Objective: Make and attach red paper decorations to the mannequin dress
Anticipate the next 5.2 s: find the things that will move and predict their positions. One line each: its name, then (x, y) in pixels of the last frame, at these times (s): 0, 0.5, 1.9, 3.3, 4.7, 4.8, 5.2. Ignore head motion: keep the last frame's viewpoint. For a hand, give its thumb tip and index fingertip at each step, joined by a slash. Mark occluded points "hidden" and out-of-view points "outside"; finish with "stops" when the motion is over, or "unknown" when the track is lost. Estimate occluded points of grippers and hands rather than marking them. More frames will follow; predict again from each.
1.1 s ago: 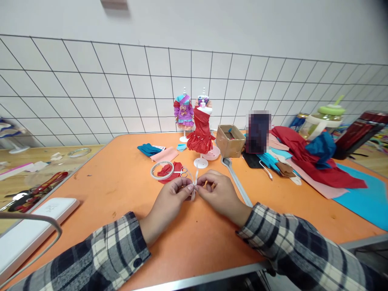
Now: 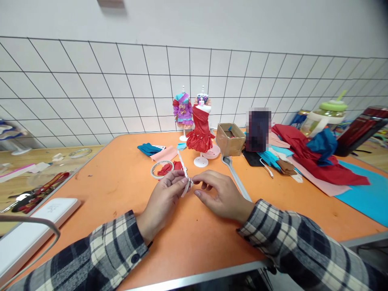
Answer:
white tape strip: (187, 187) (192, 189) (194, 195) (193, 191) (198, 181) (203, 184) (203, 192)
white tape strip: (182, 163) (188, 165) (187, 169) (176, 169) stops
left hand: (189, 180)/(186, 173) (197, 185)/(190, 175) (197, 188)/(193, 195) (195, 182)/(193, 183) (193, 181)/(192, 178) (194, 183)/(191, 179) (196, 186)/(191, 181)
right hand: (197, 193)/(190, 183) (206, 178)/(202, 168) (196, 190)/(195, 190) (198, 187)/(197, 178) (197, 184)/(200, 181) (195, 188)/(199, 182) (203, 189)/(199, 187)

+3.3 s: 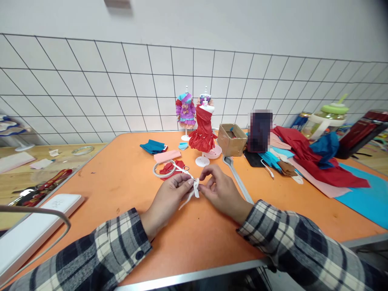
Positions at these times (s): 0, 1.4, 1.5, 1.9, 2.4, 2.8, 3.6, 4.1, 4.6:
white tape strip: (195, 189) (200, 180) (205, 183) (204, 191) (185, 189) (185, 195) (211, 191) (222, 173) (224, 170)
left hand: (198, 180)/(195, 182) (195, 180)/(194, 177) (197, 182)/(193, 178) (198, 185)/(193, 180) (200, 186)/(194, 179) (200, 187)/(193, 180) (187, 175)/(183, 170) (191, 179)/(187, 176) (194, 184)/(191, 185)
right hand: (199, 186)/(199, 177) (199, 183)/(202, 180) (197, 186)/(201, 181) (204, 188)/(201, 186) (202, 185)/(197, 184) (199, 190)/(197, 190) (207, 180)/(214, 188) (231, 171)/(242, 176) (231, 172)/(242, 171)

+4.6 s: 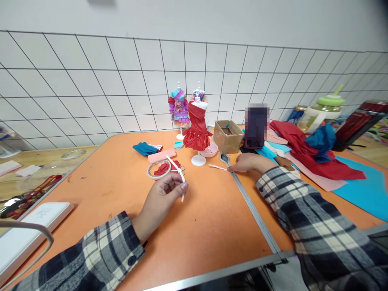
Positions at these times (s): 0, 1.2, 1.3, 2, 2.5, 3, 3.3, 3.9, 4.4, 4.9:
white tape strip: (178, 169) (199, 194) (206, 183) (201, 184) hidden hidden hidden (229, 173) (233, 173) (240, 171)
small white tape piece: hidden hidden hidden hidden hidden (198, 196) (191, 187) (198, 199) (199, 198) (194, 181)
left hand: (189, 185)/(185, 186) (196, 193)/(201, 199) (196, 193)/(203, 202) (191, 192)/(193, 196) (192, 193)/(191, 198) (197, 197)/(198, 202) (191, 187)/(192, 190) (198, 200)/(200, 204) (198, 199)/(200, 201) (185, 189)/(192, 177)
right hand: (228, 170)/(239, 168) (201, 183)/(203, 182) (205, 178)/(207, 180) (202, 186)/(200, 183) (196, 192)/(195, 193) (201, 202)/(200, 210) (209, 182)/(200, 185) (229, 173)/(229, 168) (232, 173)/(235, 167) (199, 190)/(195, 182)

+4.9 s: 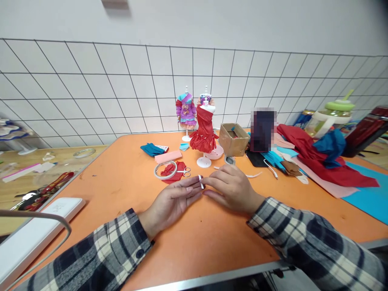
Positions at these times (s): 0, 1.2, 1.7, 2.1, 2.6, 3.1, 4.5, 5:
small white tape piece: (201, 183) (195, 178) (195, 180) (190, 180) (192, 181) hidden (194, 178) (195, 179)
left hand: (192, 190)/(199, 178) (193, 184)/(197, 188) (193, 184)/(196, 187) (190, 181)/(193, 184) (195, 181)/(198, 183) (194, 184)/(196, 189) (195, 184)/(198, 183) (195, 186)/(199, 184)
right hand: (206, 191)/(202, 183) (198, 182)/(196, 183) (197, 183)/(195, 184) (197, 185)/(188, 181) (198, 183)/(191, 178) (196, 184)/(193, 181) (201, 183)/(198, 182) (200, 183)/(198, 183)

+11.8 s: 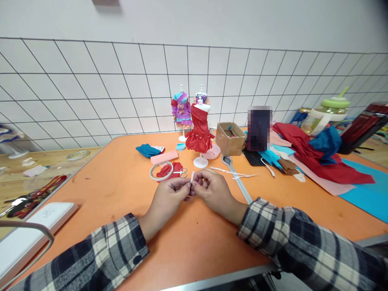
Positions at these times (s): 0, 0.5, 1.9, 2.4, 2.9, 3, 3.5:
small white tape piece: (192, 177) (195, 180) (227, 139) (231, 132) hidden hidden hidden
left hand: (194, 185)/(197, 188) (193, 186)/(195, 187) (189, 183)/(189, 184) (191, 183)/(192, 184) (191, 185)/(192, 186) (191, 186)/(191, 187) (189, 191)/(190, 192)
right hand: (193, 185)/(194, 186) (193, 181)/(195, 182) (230, 140)/(231, 141) (235, 134)/(232, 133) (223, 150)/(219, 146) (206, 175)/(200, 165) (193, 190)/(190, 186)

